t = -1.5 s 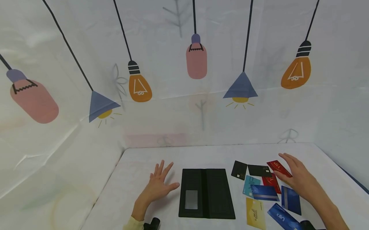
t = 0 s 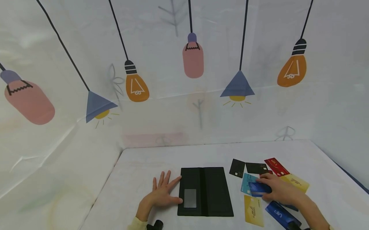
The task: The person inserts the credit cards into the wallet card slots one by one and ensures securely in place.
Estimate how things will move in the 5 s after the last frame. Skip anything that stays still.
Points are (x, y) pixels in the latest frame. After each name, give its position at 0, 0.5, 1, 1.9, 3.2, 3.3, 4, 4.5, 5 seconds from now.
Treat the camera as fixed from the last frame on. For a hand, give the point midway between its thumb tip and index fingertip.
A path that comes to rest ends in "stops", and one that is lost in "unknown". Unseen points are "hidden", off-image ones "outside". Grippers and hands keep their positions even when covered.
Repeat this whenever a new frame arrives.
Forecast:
blue credit card with a stripe: (262, 190) (262, 190) (261, 186) (258, 181) (257, 177) (257, 176) (250, 171) (240, 166) (231, 163)
right hand: (261, 193) (261, 195) (260, 190) (258, 185) (253, 179) (252, 178) (247, 173) (238, 167) (229, 163)

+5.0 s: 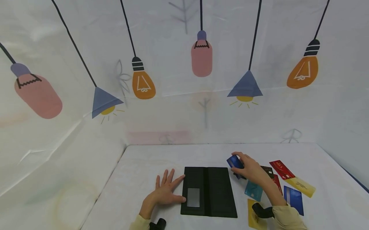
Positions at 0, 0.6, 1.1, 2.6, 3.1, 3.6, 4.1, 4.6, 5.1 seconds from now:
blue credit card with a stripe: (236, 164) (232, 164) (229, 162) (203, 160) (197, 158) (193, 159) (192, 161) stops
right hand: (234, 164) (230, 163) (228, 161) (202, 157) (196, 155) (193, 155) (192, 157) (195, 159) (195, 160)

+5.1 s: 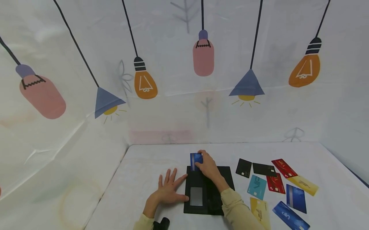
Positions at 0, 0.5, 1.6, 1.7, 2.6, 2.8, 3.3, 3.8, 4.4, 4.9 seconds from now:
blue credit card with a stripe: (197, 162) (196, 165) (195, 169) stops
right hand: (197, 159) (197, 164) (196, 172) (196, 174) (196, 175) (196, 175) (197, 177) (200, 178) (209, 168) (227, 159)

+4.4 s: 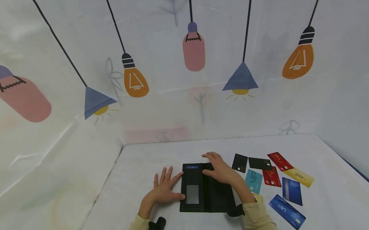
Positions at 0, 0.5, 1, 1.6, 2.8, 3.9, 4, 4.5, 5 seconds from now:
black credit card: (240, 163) (240, 163) (240, 163) (240, 163) (239, 162) (238, 160) (238, 160) (237, 158) (233, 157)
right hand: (204, 165) (222, 156) (242, 154) (242, 160) (241, 163) (240, 157) (240, 156) (240, 154) (237, 153)

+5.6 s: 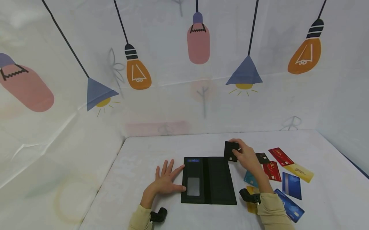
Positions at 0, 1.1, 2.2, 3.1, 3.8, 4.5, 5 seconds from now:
black credit card: (231, 151) (211, 152) (195, 156) stops
right hand: (234, 146) (211, 147) (194, 153) stops

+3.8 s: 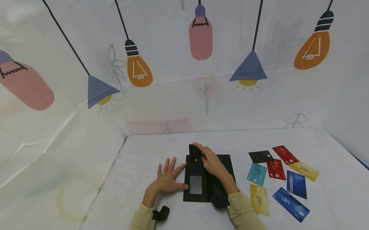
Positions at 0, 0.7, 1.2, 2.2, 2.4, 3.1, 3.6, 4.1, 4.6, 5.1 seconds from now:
black credit card: (195, 154) (196, 153) (196, 153) (197, 155) (197, 156) (196, 161) (196, 162) hidden hidden hidden
right hand: (198, 152) (195, 152) (195, 152) (196, 154) (196, 155) (195, 164) (196, 165) (197, 167) (198, 166) (209, 158)

